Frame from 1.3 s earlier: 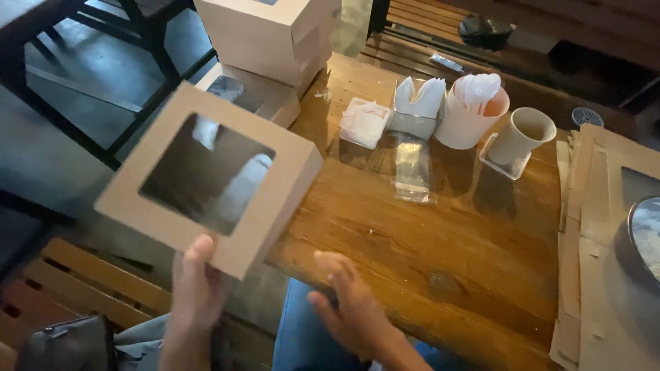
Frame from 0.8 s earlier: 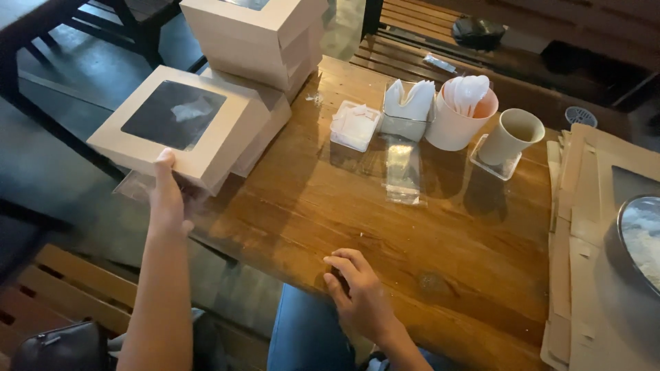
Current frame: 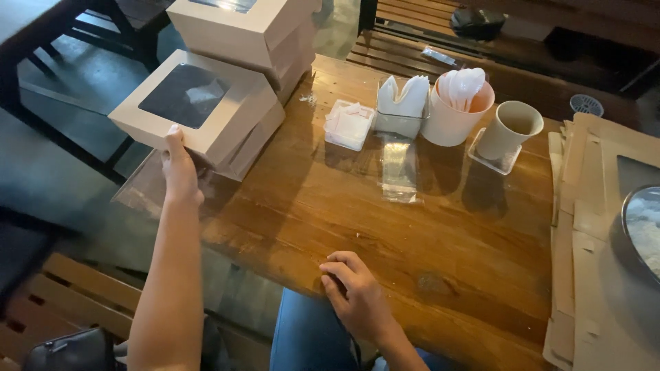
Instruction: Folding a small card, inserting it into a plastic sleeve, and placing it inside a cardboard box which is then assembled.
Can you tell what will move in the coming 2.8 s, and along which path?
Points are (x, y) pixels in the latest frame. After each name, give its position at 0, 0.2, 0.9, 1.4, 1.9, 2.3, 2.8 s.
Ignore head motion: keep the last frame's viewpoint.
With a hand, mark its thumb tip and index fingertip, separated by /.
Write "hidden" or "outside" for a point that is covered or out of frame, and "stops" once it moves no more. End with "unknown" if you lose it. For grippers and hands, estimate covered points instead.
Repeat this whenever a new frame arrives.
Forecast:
cardboard box with window: (192, 105) (194, 100) (228, 110) stops
left hand: (172, 129)/(184, 141) (173, 123)/(180, 139) (154, 141)/(158, 171) (365, 222)/(363, 249) (455, 228)/(476, 208) (469, 229)/(454, 240) (447, 223)/(459, 210)
right hand: (324, 278)/(321, 270) (324, 277)/(322, 270) (327, 278)/(325, 273) (461, 302)/(444, 312) (495, 288)/(497, 257) (505, 282)/(503, 261) (506, 277)/(499, 265)

